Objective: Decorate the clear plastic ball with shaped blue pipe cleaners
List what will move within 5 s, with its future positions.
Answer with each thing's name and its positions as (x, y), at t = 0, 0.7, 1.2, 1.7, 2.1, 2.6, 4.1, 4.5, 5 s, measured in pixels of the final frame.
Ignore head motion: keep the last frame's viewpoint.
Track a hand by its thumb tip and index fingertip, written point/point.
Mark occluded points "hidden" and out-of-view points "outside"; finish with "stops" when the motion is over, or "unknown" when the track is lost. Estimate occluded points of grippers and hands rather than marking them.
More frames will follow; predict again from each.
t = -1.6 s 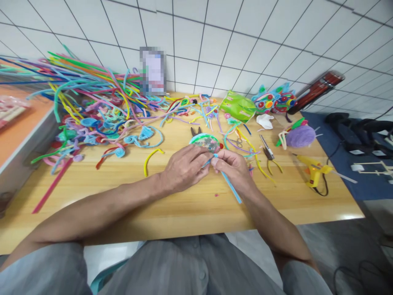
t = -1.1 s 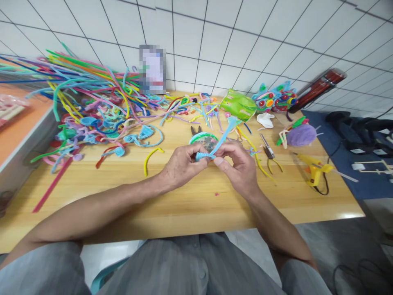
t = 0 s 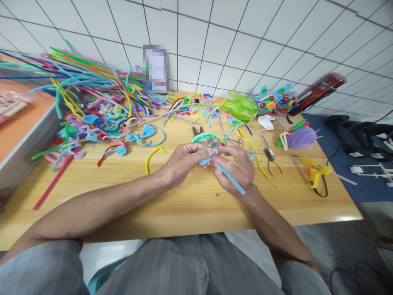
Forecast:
blue pipe cleaner folded into a triangle: (210, 158) (211, 157) (212, 160) (212, 158) (207, 150) (206, 150) (212, 161) (209, 158) (207, 161)
left hand: (219, 151)/(210, 160) (216, 150)/(215, 156) (208, 161)/(214, 159) (216, 165)/(211, 170) (213, 154)/(209, 161) (217, 153)/(211, 157) (217, 167)/(216, 171) (215, 164)/(212, 167) (216, 152)/(210, 160)
right hand: (218, 161)/(209, 159) (216, 158)/(219, 164) (219, 155)/(219, 165) (219, 155)/(218, 153) (217, 162)/(209, 160) (217, 163)/(208, 161) (219, 156)/(219, 156) (218, 163)/(211, 163) (218, 162)/(212, 162)

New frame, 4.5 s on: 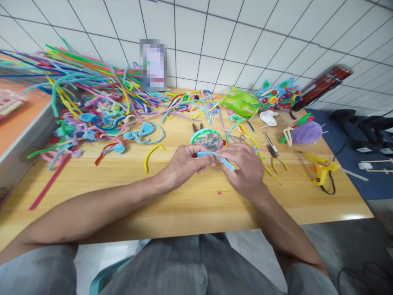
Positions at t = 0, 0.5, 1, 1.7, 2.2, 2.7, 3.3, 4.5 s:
blue pipe cleaner folded into a triangle: (209, 154) (207, 157) (208, 158) (213, 160) (214, 165) (212, 162) (214, 157) (211, 157)
left hand: (216, 160)/(213, 163) (216, 146)/(210, 156) (219, 147)/(215, 154) (220, 151)/(217, 156) (224, 157)/(212, 157) (221, 152)/(216, 159) (222, 154)/(218, 157) (223, 163)/(218, 169)
right hand: (219, 159)/(212, 159) (219, 158)/(213, 157) (222, 157)/(219, 156) (221, 154)/(220, 152) (222, 159)/(219, 152) (219, 155)/(222, 157) stops

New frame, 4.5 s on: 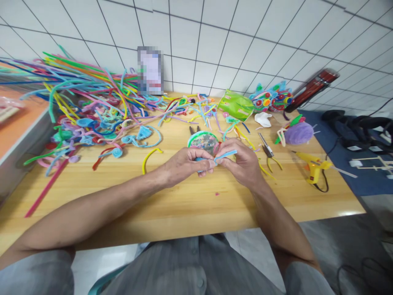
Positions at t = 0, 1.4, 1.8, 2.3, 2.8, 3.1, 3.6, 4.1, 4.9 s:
blue pipe cleaner folded into a triangle: (208, 159) (213, 179) (212, 207) (210, 183) (198, 161) (196, 157) (194, 158) (194, 162) (195, 164)
yellow-handled needle-nose pliers: (269, 156) (269, 156) (269, 156) (272, 160) (295, 158) (231, 169) (221, 165) (210, 164) (211, 167)
left hand: (219, 165)/(214, 170) (227, 190)/(222, 182) (228, 221)/(220, 212) (224, 190)/(215, 189) (211, 165)/(206, 168) (206, 160)/(203, 163) (202, 163)/(201, 164) (204, 165)/(204, 167) (205, 169)/(206, 169)
right hand: (214, 160)/(216, 159) (224, 177)/(222, 177) (219, 207)/(217, 206) (269, 164)/(277, 158) (298, 165)/(283, 162) (238, 177)/(225, 170) (219, 174)/(218, 161) (212, 174)/(212, 158) (213, 172)/(213, 165)

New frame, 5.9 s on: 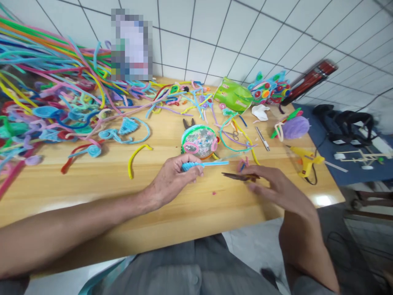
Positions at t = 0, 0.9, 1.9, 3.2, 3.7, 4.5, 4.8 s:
blue pipe cleaner folded into a triangle: (193, 166) (198, 175) (194, 177) (200, 179) (199, 179) (175, 136) (175, 136)
yellow-handled needle-nose pliers: (243, 178) (270, 160) stops
left hand: (203, 172)/(200, 173) (208, 179)/(204, 179) (207, 180)/(206, 183) (212, 178)/(203, 177) (210, 170)/(201, 172) (159, 123)/(158, 118) (141, 132)/(144, 134)
right hand: (246, 182)/(239, 175) (215, 178)/(214, 168) (213, 171)/(219, 179) (209, 188)/(213, 182) (202, 180)/(207, 183) (211, 175)/(210, 178) (206, 180)/(205, 182)

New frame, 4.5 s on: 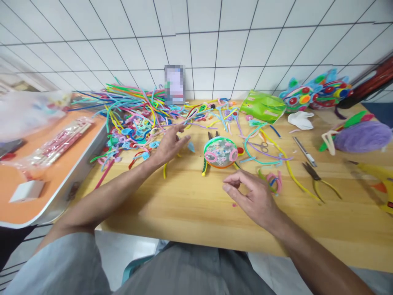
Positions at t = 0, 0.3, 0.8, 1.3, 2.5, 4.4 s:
left hand: (187, 136)/(187, 132) (173, 143)/(174, 144) (202, 184)/(213, 178) (195, 156)/(200, 146) (168, 99)/(174, 101) (174, 105)/(176, 107)
right hand: (226, 182)/(225, 185) (222, 187)/(221, 188) (213, 191)/(214, 191) (232, 178)/(235, 189) (251, 157)/(251, 167) (195, 103)/(199, 108)

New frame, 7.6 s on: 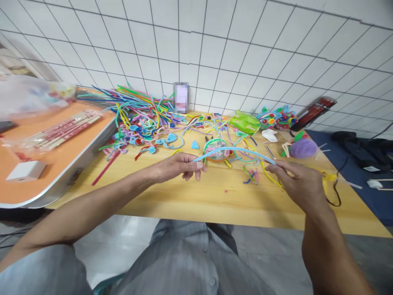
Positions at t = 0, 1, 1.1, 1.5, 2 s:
long light blue pipe cleaner: (235, 149) (280, 156) (278, 155) (256, 156) (254, 164)
left hand: (207, 165)/(203, 173) (229, 174)/(224, 184) (228, 177)/(222, 186) (227, 184)/(220, 187) (226, 179)/(220, 186)
right hand: (271, 165)/(264, 166) (238, 164)/(238, 173) (236, 163)/(237, 172) (233, 163)/(233, 169) (224, 170)/(223, 173)

